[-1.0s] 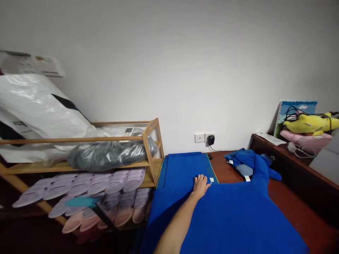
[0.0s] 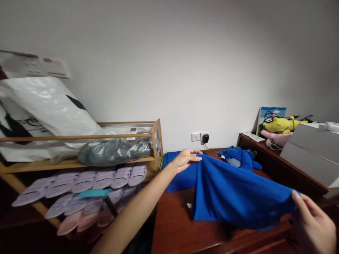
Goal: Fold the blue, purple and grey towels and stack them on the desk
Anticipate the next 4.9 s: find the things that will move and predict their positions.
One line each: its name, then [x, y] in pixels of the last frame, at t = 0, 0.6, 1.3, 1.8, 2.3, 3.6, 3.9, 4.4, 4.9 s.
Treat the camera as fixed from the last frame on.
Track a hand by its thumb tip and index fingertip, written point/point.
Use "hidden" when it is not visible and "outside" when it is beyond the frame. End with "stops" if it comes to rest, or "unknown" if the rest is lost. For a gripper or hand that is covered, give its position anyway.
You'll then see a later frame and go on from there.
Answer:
bright blue towel: [236, 194] [197, 189] [192, 194] [194, 192] [187, 234] [187, 193] [187, 193] [189, 202] [192, 208]
folded blue towels with green trim: [179, 176] [179, 176] [179, 176] [179, 176] [179, 176] [179, 176] [179, 176] [200, 175] [205, 185]
left hand: [203, 159]/[201, 156] [161, 149]/[161, 148] [154, 153]/[156, 148] [154, 164]/[152, 164] [125, 208]/[117, 211] [176, 189]/[175, 179] unknown
right hand: [291, 199]/[286, 197] [248, 163]/[244, 157] [240, 160]/[237, 155] [242, 161]/[243, 160] [252, 184]/[254, 180] [198, 187]/[200, 178] [200, 194]/[202, 184] [202, 194]/[202, 184] [209, 213]/[208, 202]

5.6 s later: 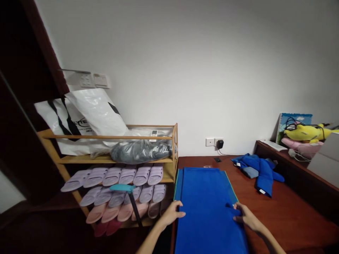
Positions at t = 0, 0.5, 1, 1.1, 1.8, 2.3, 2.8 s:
bright blue towel: [208, 212] [209, 215] [218, 242] [219, 240] [208, 214] [212, 227] [217, 249]
folded blue towels with green trim: [228, 190] [228, 190] [228, 190] [228, 190] [228, 190] [214, 215] [223, 238]
left hand: [186, 213]/[183, 207] [183, 216]/[185, 213] [179, 235]/[177, 235] [178, 220]/[176, 220] [195, 181]/[195, 173] [203, 210]/[203, 197] [210, 252]/[213, 229]
right hand: [235, 218]/[235, 213] [233, 215]/[235, 219] [260, 239]/[259, 243] [267, 227]/[262, 223] [219, 182]/[220, 178] [229, 222]/[230, 207] outside

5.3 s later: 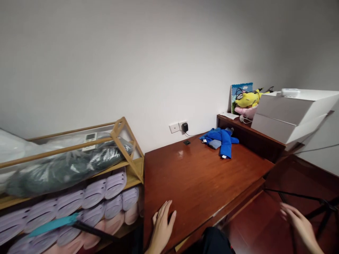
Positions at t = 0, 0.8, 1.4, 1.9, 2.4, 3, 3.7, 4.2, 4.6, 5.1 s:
grey-blue towel with lettering: [215, 143] [215, 147] [221, 138] [189, 166] [166, 192] [168, 195] [172, 208] [172, 210] [168, 211] [174, 213]
rolled blue towel: [226, 144] [226, 144] [225, 131] [201, 156] [189, 185] [224, 159] [231, 166] stops
left hand: [173, 212]/[173, 201] [182, 204]/[179, 189] [181, 203]/[179, 190] [169, 203]/[168, 188] [180, 205]/[180, 192] [166, 232]/[169, 206] [171, 224]/[171, 214] unknown

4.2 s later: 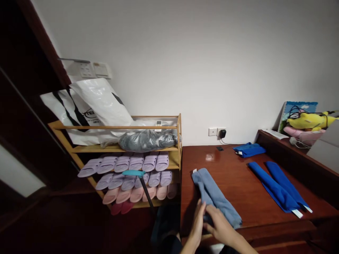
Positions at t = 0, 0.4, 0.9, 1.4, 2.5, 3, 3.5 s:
grey-blue towel with lettering: [213, 198] [205, 198] [210, 202] [211, 201] [231, 203] [234, 203] [236, 201]
rolled blue towel: [273, 187] [273, 187] [273, 187] [273, 187] [273, 187] [277, 184] [291, 187]
right hand: [210, 225]/[203, 212] [212, 210]/[207, 198] [236, 200]/[233, 190] [229, 203]/[230, 193] [274, 195]/[267, 188] [288, 198]/[284, 187] [269, 183]/[268, 176]

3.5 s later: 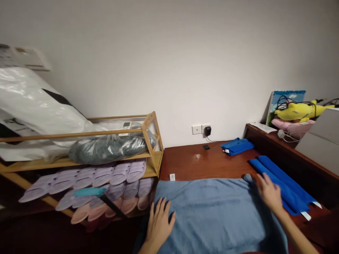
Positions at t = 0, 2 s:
grey-blue towel with lettering: [217, 215] [219, 206]
left hand: [173, 210]/[173, 199] [197, 206]/[196, 188]
right hand: [257, 187]/[256, 177] [251, 199]/[254, 189]

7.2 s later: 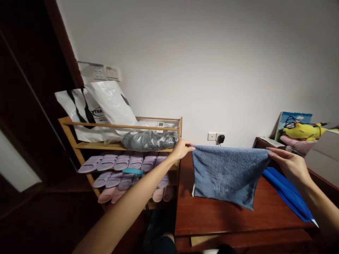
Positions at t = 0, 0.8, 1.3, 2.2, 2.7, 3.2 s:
grey-blue towel with lettering: [227, 174] [218, 199] [206, 203] [207, 201] [207, 197] [205, 185]
left hand: [196, 149]/[197, 147] [182, 167]/[174, 169] [193, 172]/[193, 168] [197, 183]/[195, 175] [200, 195]/[198, 185] [196, 197]/[196, 186]
right hand: [267, 153]/[268, 148] [270, 167]/[270, 168] [216, 174]/[216, 170] [209, 185]/[210, 177] [216, 200]/[217, 189] [210, 201]/[210, 189]

